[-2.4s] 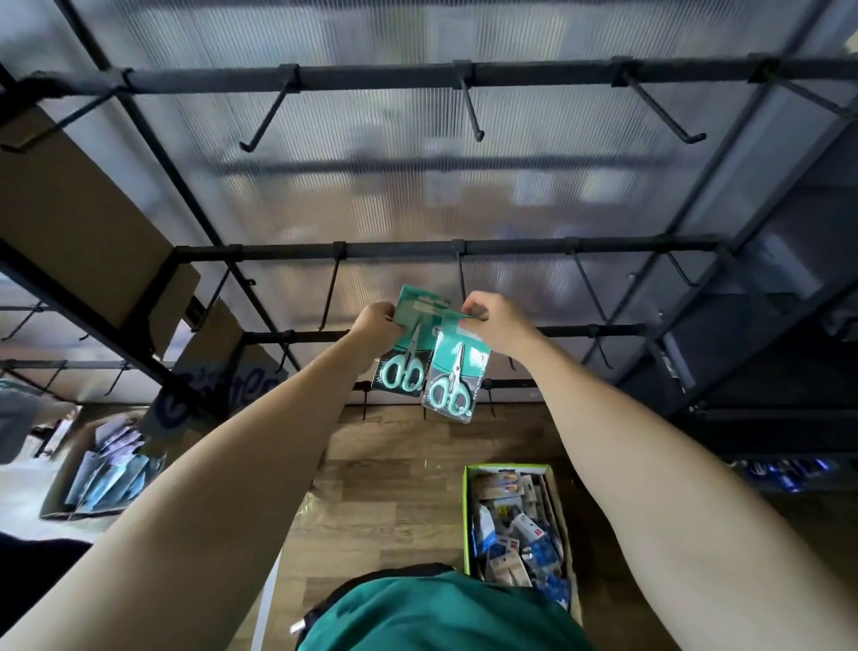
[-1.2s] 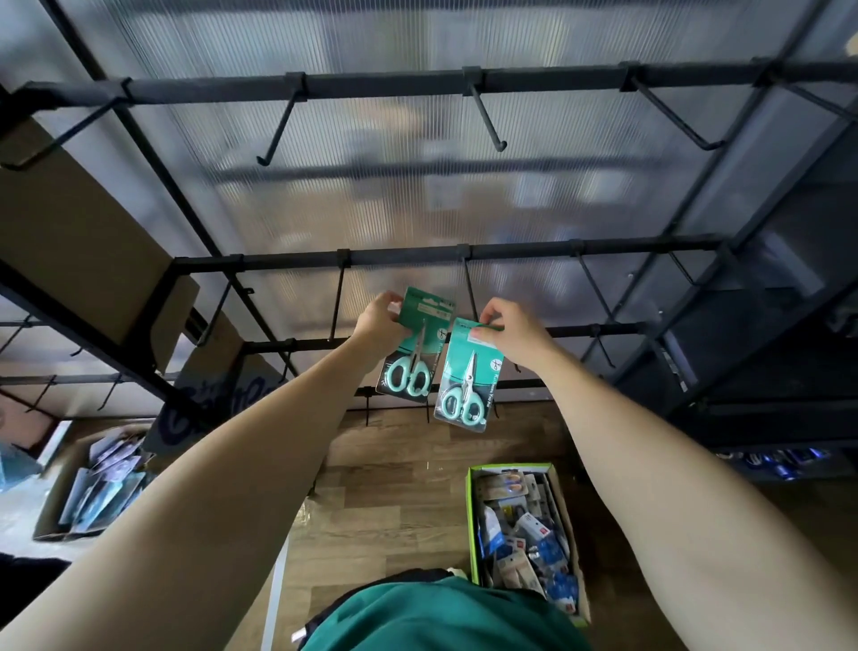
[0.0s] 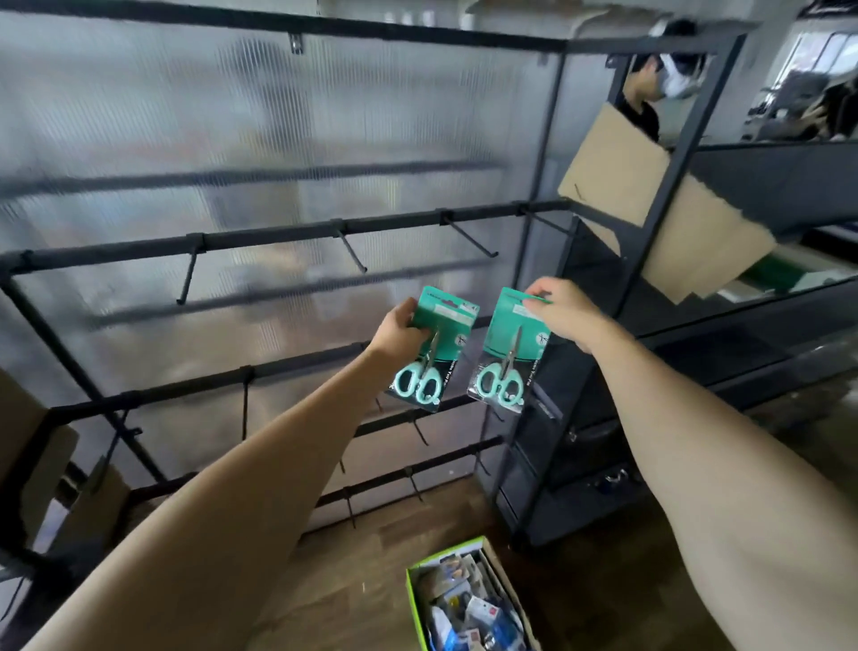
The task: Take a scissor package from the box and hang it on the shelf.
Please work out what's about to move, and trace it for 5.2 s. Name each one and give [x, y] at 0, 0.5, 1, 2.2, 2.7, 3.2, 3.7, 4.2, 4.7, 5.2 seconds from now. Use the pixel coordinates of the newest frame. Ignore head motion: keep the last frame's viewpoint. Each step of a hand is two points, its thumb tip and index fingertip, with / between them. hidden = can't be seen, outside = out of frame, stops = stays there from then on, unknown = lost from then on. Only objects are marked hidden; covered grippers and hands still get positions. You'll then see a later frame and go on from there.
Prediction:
green scissors package: [509, 349] [709, 285] [738, 260] [706, 259] [685, 257] [637, 236] [615, 212] [640, 211] stops
green scissors package: [434, 348] [487, 300] [482, 283] [483, 288] [479, 290] [468, 281] [470, 287] [488, 292] [510, 293] [507, 289]
left hand: [423, 334]/[428, 311] [529, 287]/[532, 270] [538, 264]/[541, 244] [538, 266]/[539, 253] [530, 268]/[528, 254] [518, 256]/[519, 246] [522, 259]/[519, 246] [550, 262]/[547, 246] [577, 260]/[577, 248] [562, 252]/[555, 246]
right hand: [526, 301]/[524, 303] [608, 238]/[607, 241] [587, 232]/[589, 232] [574, 231]/[574, 227] [572, 240]/[572, 237] [549, 222]/[543, 220] [541, 223]/[540, 222] [566, 231]/[567, 243] [589, 230]/[591, 244] [598, 230]/[597, 242]

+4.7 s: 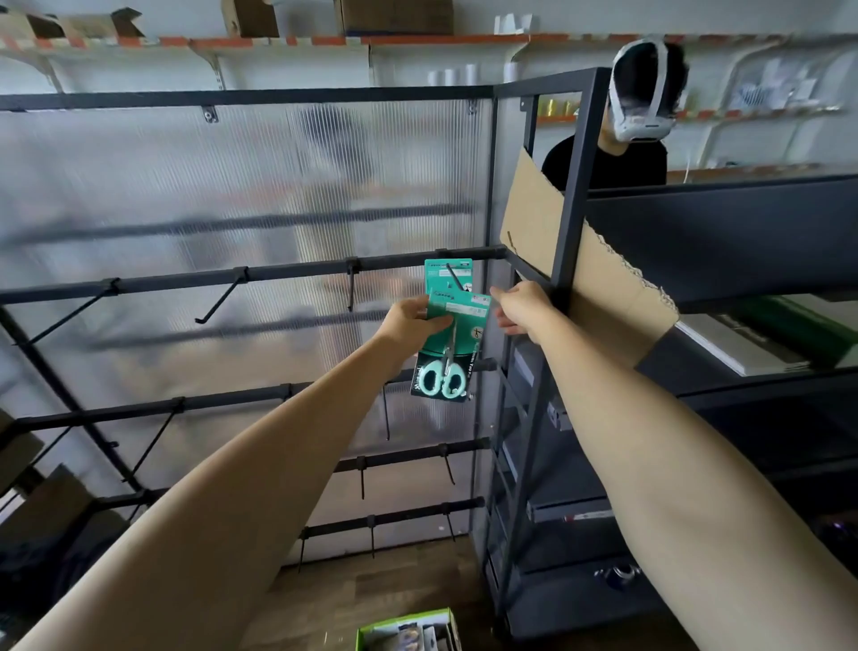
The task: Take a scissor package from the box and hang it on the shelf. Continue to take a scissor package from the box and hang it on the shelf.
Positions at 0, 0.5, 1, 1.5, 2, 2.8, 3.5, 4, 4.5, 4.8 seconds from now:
green scissors package: [450, 346] [458, 340] [455, 322] [447, 310] [449, 300] stops
left hand: [446, 321]/[452, 307] [452, 310]/[450, 302] [444, 297]/[448, 287] [436, 295]/[441, 290] [407, 322]/[409, 327] [395, 535]/[395, 533] outside outside outside outside
right hand: [493, 286]/[500, 300] [506, 285]/[505, 299] [494, 296]/[495, 307] [490, 320]/[497, 320] [487, 354]/[492, 349] [436, 541]/[446, 546] outside outside outside outside

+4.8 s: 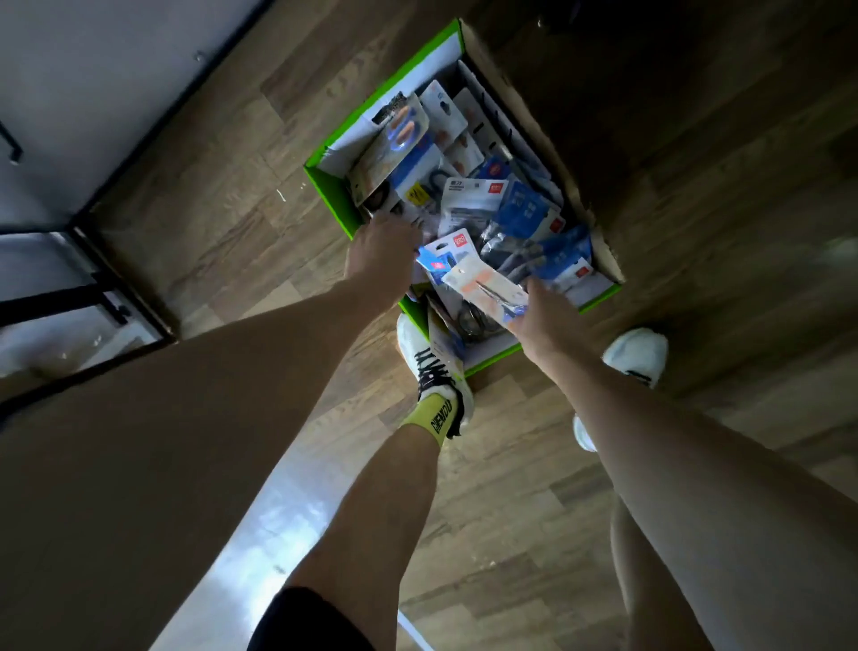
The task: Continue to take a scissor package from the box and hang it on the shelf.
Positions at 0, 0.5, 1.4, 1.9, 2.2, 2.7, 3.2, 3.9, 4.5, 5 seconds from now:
beige package of blue-orange scissors: [488, 290] [545, 276] hidden hidden hidden hidden hidden hidden hidden hidden
left hand: [410, 252]/[413, 248] [364, 250]/[369, 238] unknown
right hand: [518, 312]/[528, 289] [567, 284]/[571, 255] unknown

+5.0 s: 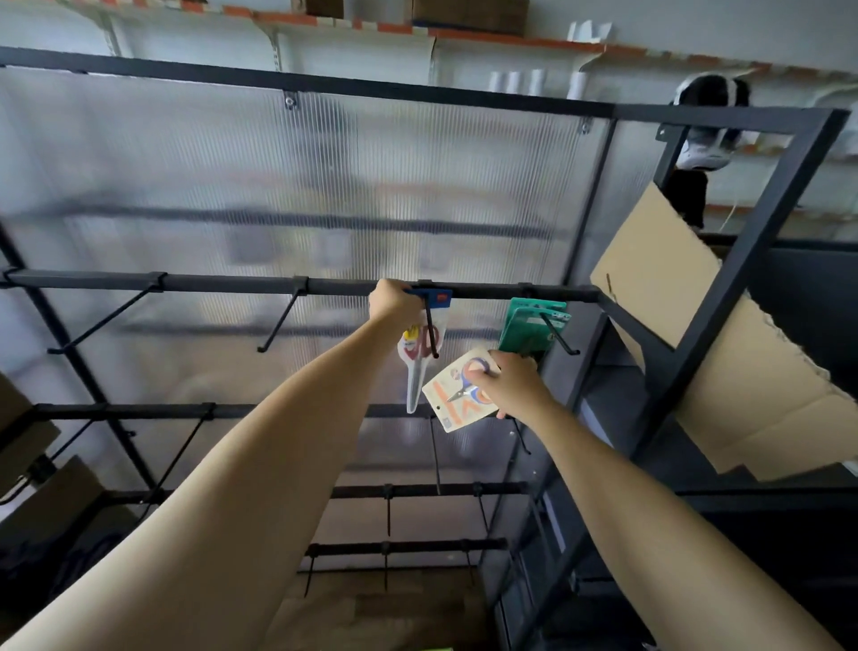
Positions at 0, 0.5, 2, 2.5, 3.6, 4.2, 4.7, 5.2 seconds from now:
beige package of blue-orange scissors: [464, 389] [418, 408] [284, 402] [293, 388] [302, 323] stops
left hand: [409, 301]/[410, 296] [359, 359]/[359, 367] [224, 369]/[237, 370] [237, 367]/[243, 371] [306, 442]/[314, 445] outside outside outside
right hand: [472, 369]/[475, 378] [429, 392]/[432, 390] [272, 435]/[275, 405] [281, 413]/[282, 395] [368, 490]/[369, 502] outside outside outside

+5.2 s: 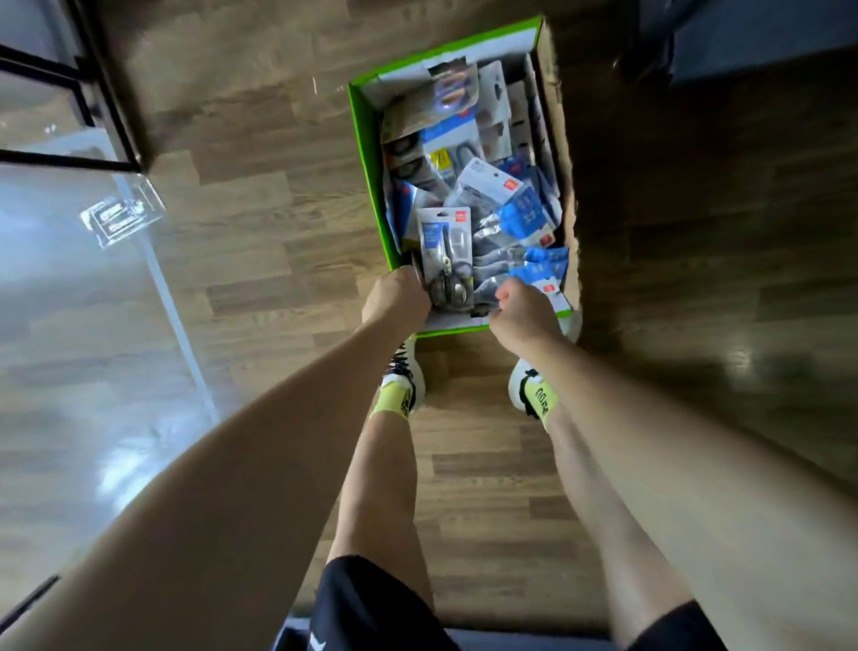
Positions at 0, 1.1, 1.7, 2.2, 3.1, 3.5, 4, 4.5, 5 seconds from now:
red scissors in blue-topped package: hidden [422, 307] [393, 312] [208, 340] hidden hidden hidden hidden hidden
steel scissors in white package: [446, 258] [468, 258] [489, 271] hidden hidden hidden hidden hidden hidden
left hand: [409, 293]/[415, 292] [418, 273]/[404, 264] [376, 286]/[380, 296] [119, 318]/[155, 232] unknown
right hand: [497, 311]/[500, 295] [482, 251]/[488, 248] [503, 262]/[501, 245] unknown

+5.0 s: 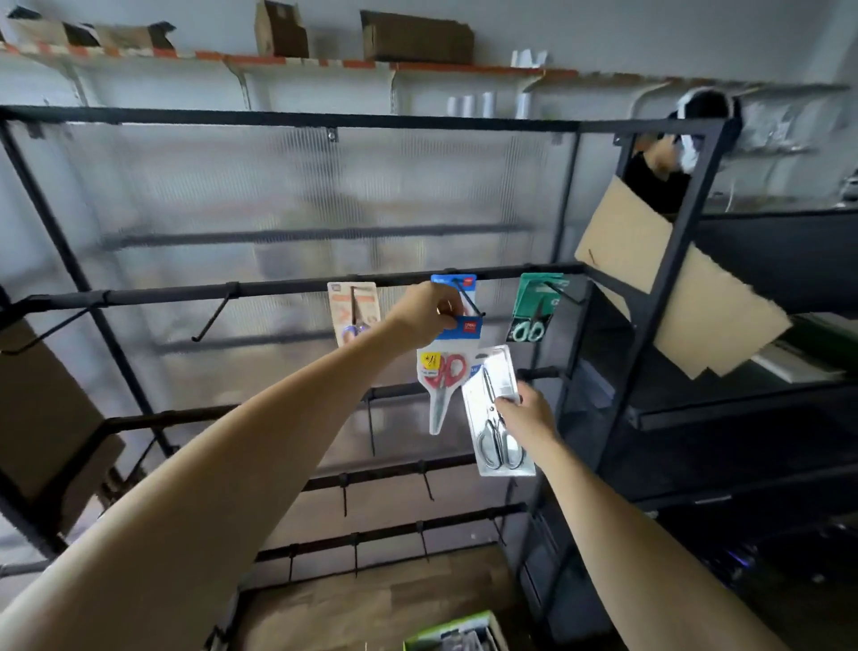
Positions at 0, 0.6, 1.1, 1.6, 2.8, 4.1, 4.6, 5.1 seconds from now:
red scissors in blue-topped package: [445, 366] [476, 361] [474, 357] [459, 338] [457, 318] stops
steel scissors in white package: [496, 411] [533, 389] [535, 388] [530, 381] [400, 412] [221, 374] [240, 338] [234, 328]
left hand: [448, 320]/[455, 315] [484, 311]/[488, 309] [478, 310]/[472, 304] [465, 287]/[469, 289] [334, 385]/[338, 387] [173, 361]/[189, 352] [194, 341]/[208, 334] [231, 412]/[239, 411]
right hand: [500, 403]/[497, 401] [532, 382]/[532, 386] [530, 382]/[535, 386] [527, 374]/[538, 376] [403, 404]/[398, 397] [233, 354]/[237, 363] [248, 330]/[249, 341] [301, 425]/[299, 430]

